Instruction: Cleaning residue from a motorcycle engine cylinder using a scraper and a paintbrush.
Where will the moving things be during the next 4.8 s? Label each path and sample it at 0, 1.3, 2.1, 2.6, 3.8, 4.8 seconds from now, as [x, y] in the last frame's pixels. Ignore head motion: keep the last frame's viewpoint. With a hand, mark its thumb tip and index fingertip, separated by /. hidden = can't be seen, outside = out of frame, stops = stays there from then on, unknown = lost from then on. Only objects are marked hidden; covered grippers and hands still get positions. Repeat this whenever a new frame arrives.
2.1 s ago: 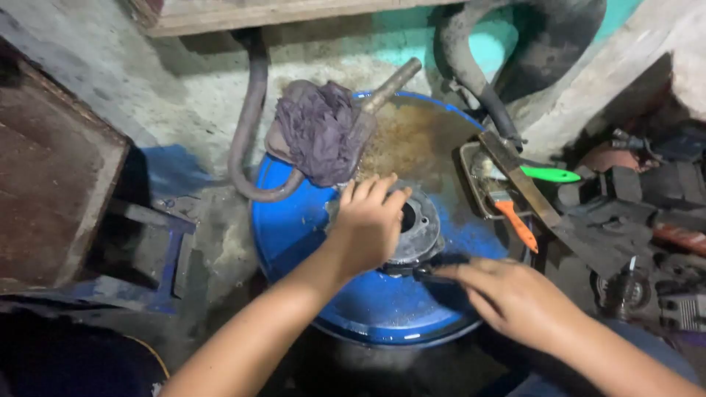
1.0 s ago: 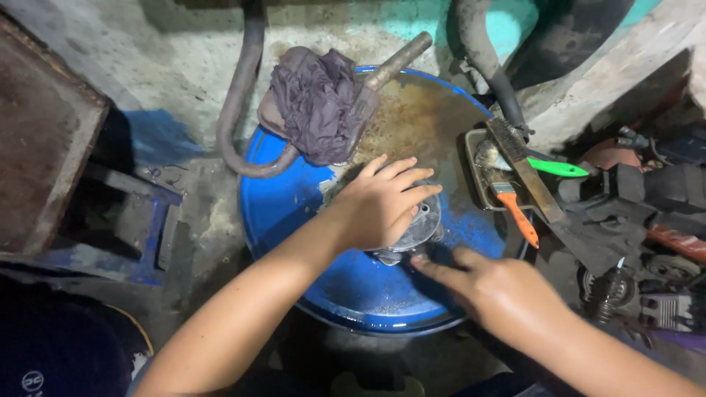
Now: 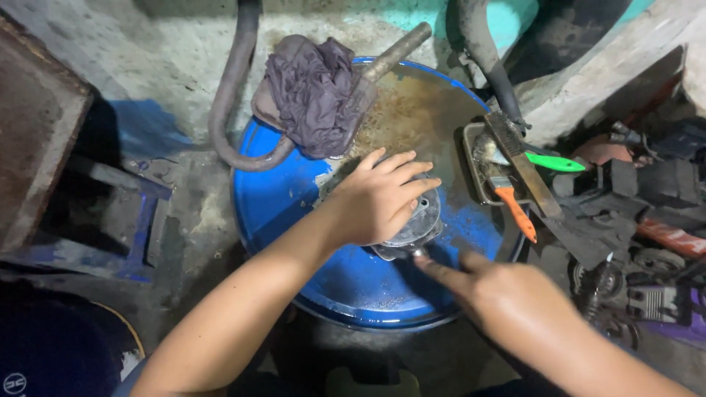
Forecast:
right hand: [454, 291]/[419, 258] [428, 288]/[398, 259] [433, 288]/[405, 258] [436, 281]/[405, 257] [461, 273]/[435, 252] [452, 264]/[463, 269]

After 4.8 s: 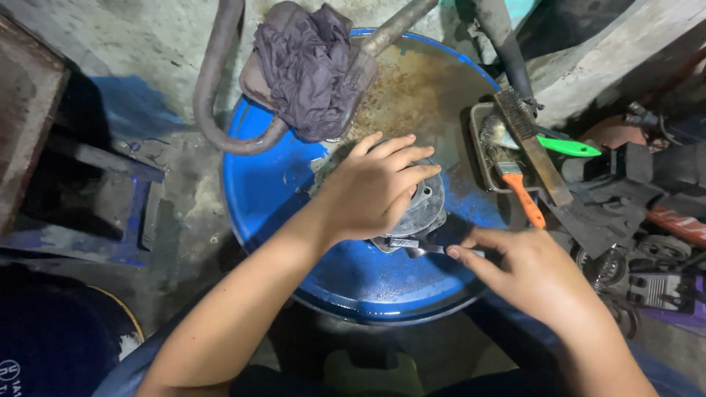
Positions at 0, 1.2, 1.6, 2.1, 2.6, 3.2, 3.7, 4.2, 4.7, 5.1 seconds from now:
metal scraper with dark handle: [435, 248] [430, 253] [438, 247] [435, 242] [465, 240] [493, 252] [467, 256] [443, 242] [441, 236] [437, 235]
left hand: [410, 186]/[436, 171] [412, 189]/[439, 170] [414, 190]/[438, 169] [429, 206]/[435, 166] [433, 208]/[440, 165] [431, 206]/[439, 164] [432, 208]/[439, 166] [432, 199]/[432, 160] stops
right hand: [455, 257]/[466, 262] [428, 261]/[453, 251] [448, 256]/[472, 242] [443, 248]/[454, 238] [492, 247]/[507, 229] [539, 270]/[551, 263] [498, 264]/[512, 259] [456, 244]/[477, 237] [443, 240]/[465, 236] [450, 237]/[469, 231]

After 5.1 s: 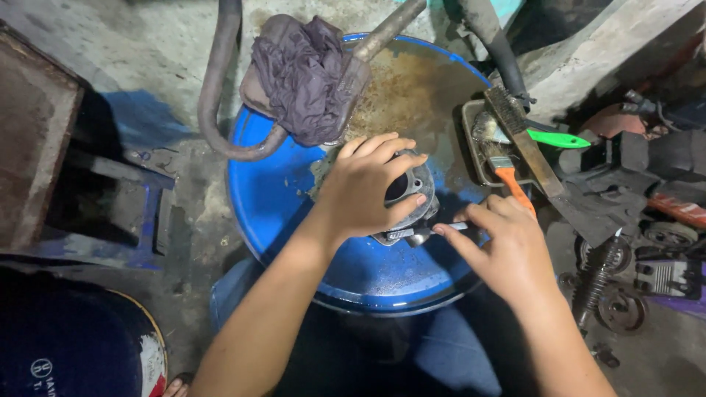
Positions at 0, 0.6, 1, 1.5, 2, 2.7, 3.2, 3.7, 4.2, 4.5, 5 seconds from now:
metal scraper with dark handle: [430, 230] [418, 236] [421, 235] [412, 236] [411, 238] [421, 232] [423, 234] [427, 233] [411, 237] [432, 236] [428, 237]
right hand: [443, 232]/[461, 226] [428, 240]/[444, 234] [431, 240]/[451, 239] [420, 242]/[441, 240] [416, 246]/[437, 245] [423, 240]/[449, 233] [431, 238]/[457, 236] [437, 239]/[460, 233] [417, 242]/[438, 238] [442, 238]/[471, 249] [436, 240]/[462, 239]

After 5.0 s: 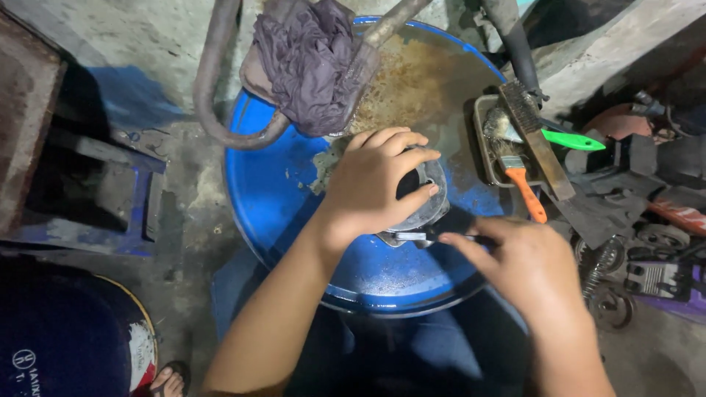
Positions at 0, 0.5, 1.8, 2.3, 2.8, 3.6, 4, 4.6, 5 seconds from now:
metal scraper with dark handle: [436, 237] [424, 237] [418, 237] [430, 239] [412, 236] [426, 235] [427, 237] [415, 237] [418, 236]
right hand: [446, 241]/[470, 241] [432, 244]/[458, 248] [430, 246]/[449, 245] [443, 248]/[462, 252] [426, 244]/[439, 241] [433, 243]/[466, 238] [436, 242]/[471, 242] [424, 242]/[457, 242] [425, 243]/[460, 238]

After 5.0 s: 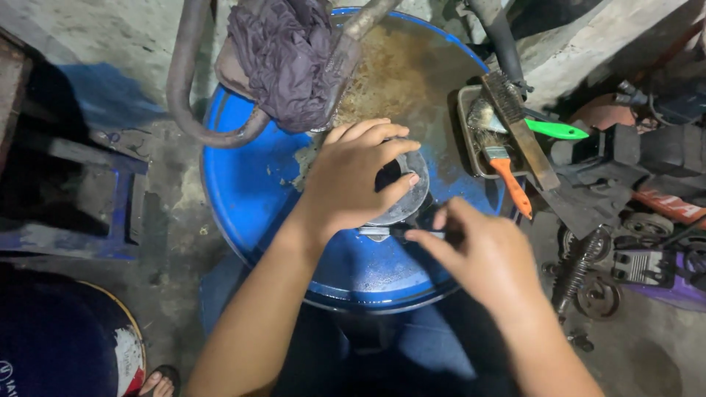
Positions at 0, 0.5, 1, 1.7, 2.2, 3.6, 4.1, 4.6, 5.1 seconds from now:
metal scraper with dark handle: [402, 232] [400, 231] [398, 231] [397, 233] [401, 234] [424, 231] stops
right hand: [408, 239]/[444, 232] [407, 238]/[440, 226] [405, 237]/[433, 220] [407, 240]/[441, 235] [411, 243]/[445, 238] [434, 236]/[467, 231] [437, 236]/[474, 231] stops

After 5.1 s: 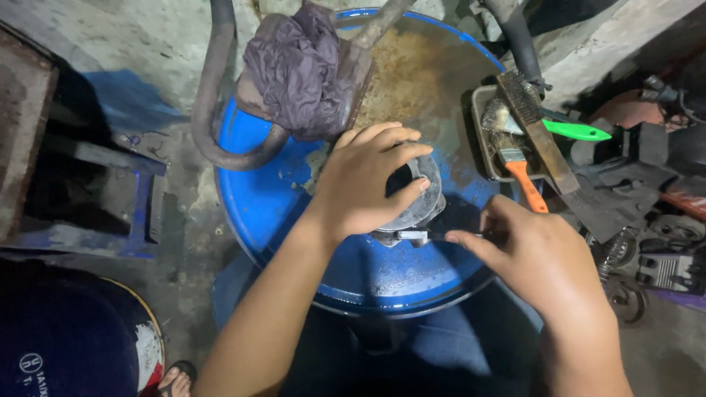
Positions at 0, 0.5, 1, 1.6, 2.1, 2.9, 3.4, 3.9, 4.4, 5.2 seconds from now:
metal scraper with dark handle: [438, 235] [437, 236] [443, 235] [431, 237] [440, 236] [397, 237] [394, 238] [401, 238] [408, 238] [395, 236]
right hand: [450, 241]/[490, 237] [450, 240]/[491, 232] [457, 238]/[498, 234] [443, 241]/[475, 235] [456, 242]/[485, 235] [409, 245]/[437, 238] [404, 246]/[437, 242] [409, 248]/[446, 247] [416, 247]/[452, 242] [402, 244]/[439, 239]

